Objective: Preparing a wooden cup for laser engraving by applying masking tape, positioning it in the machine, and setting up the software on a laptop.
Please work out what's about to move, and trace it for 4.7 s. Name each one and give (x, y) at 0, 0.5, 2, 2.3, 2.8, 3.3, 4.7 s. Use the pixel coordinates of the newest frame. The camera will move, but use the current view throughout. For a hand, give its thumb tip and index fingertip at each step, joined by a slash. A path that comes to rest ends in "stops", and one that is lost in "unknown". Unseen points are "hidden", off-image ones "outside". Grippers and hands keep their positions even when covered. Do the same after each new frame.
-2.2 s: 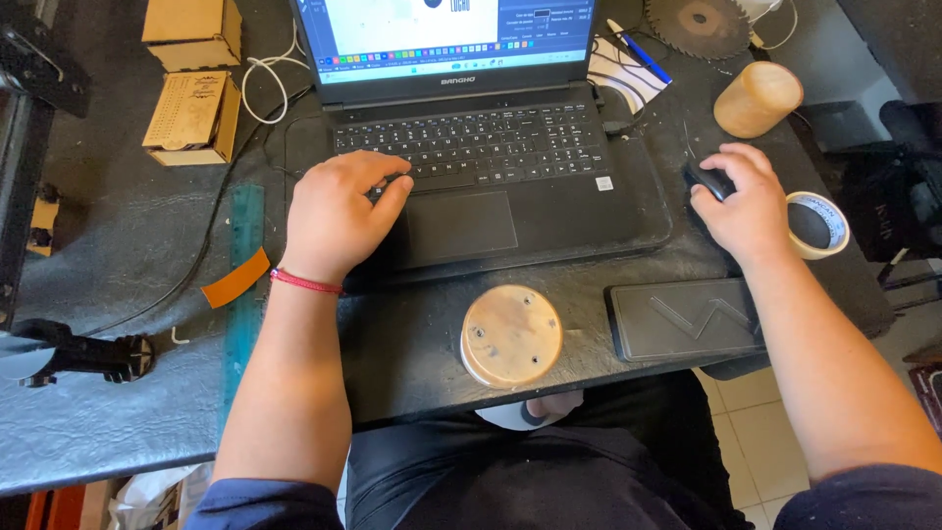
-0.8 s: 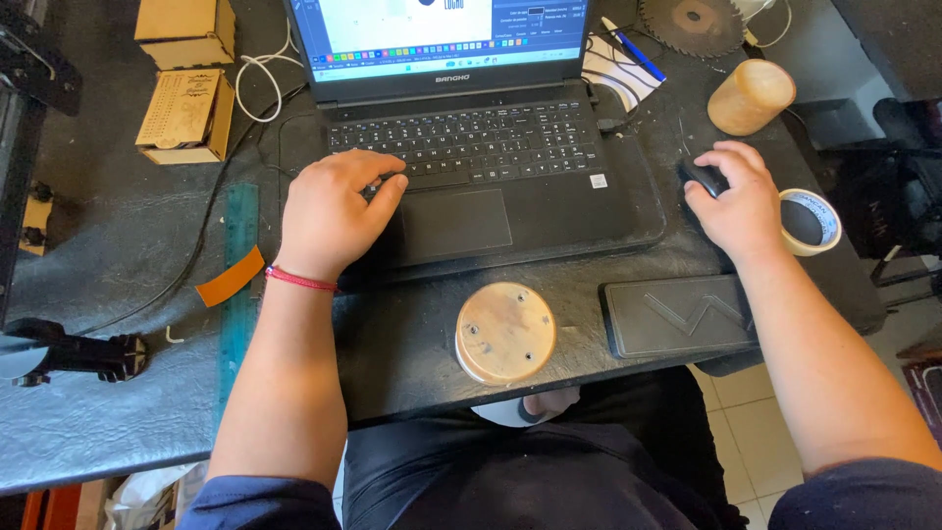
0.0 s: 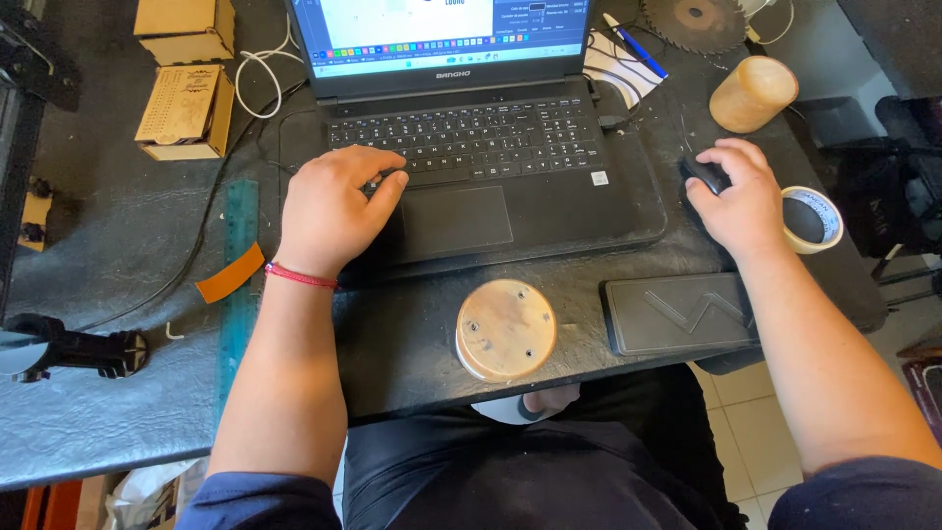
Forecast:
right hand: (694, 182)/(699, 160) (694, 183)/(699, 160) (559, 162)/(565, 107) (513, 139)/(529, 91) (714, 174)/(732, 143) (688, 191)/(694, 156) (694, 185)/(701, 154)

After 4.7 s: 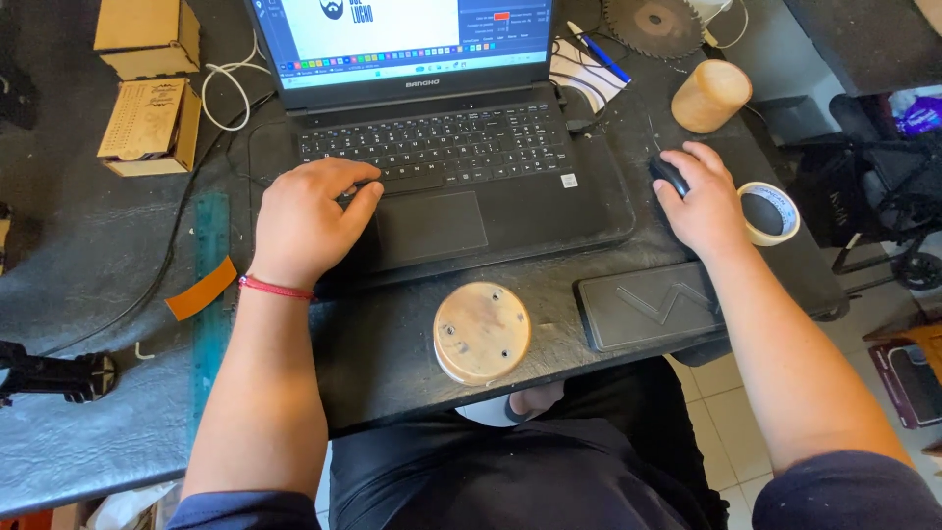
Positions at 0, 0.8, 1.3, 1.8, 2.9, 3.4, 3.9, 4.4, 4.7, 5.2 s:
left hand: (374, 184)/(378, 176) (376, 185)/(375, 166) (388, 189)/(388, 172) (381, 180)/(378, 163) (361, 189)/(337, 155) (366, 190)/(335, 143) stops
right hand: (660, 184)/(665, 155) (656, 188)/(659, 161) (658, 185)/(661, 159) (654, 158)/(663, 120) (547, 162)/(529, 121) (544, 158)/(528, 124) (545, 154)/(531, 123) (545, 154)/(530, 130) stops

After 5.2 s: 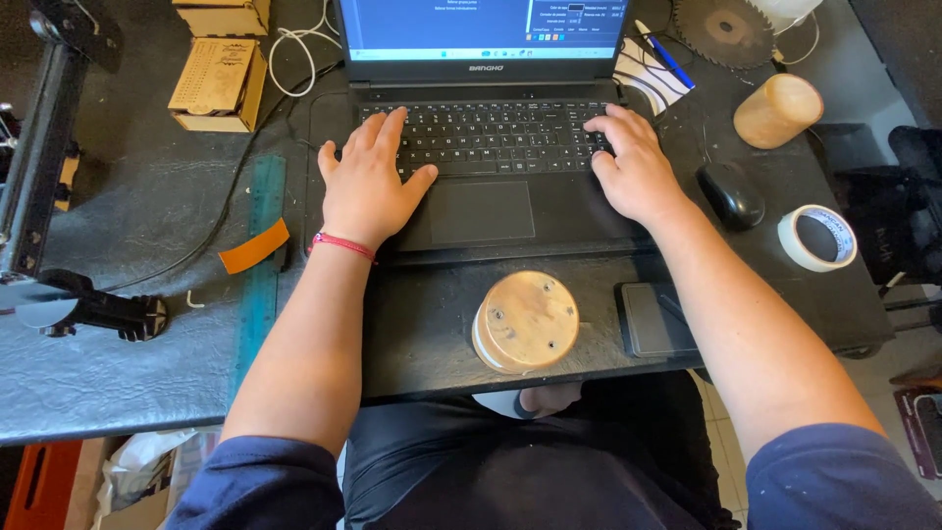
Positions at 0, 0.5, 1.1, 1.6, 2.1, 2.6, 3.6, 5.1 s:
right hand: (600, 157)/(588, 129) (599, 158)/(590, 121) (599, 154)/(589, 123) (691, 162)/(698, 138) (714, 204)/(715, 172) (715, 204)/(718, 170) (604, 152)/(571, 118) (711, 198)/(716, 169)

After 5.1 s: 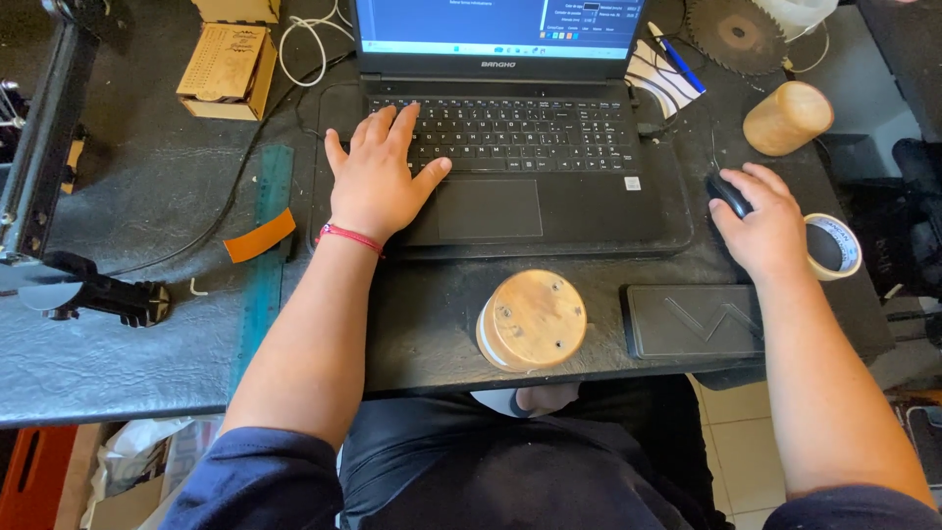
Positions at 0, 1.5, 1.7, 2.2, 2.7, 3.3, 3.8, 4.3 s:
black computer mouse: (730, 196) (734, 198) (734, 198) (744, 209) (755, 221) (734, 199) stops
right hand: (718, 202)/(724, 173) (722, 204)/(725, 175) (721, 206)/(730, 169) (632, 183)/(618, 154) (627, 142)/(614, 113) (721, 201)/(728, 173) stops

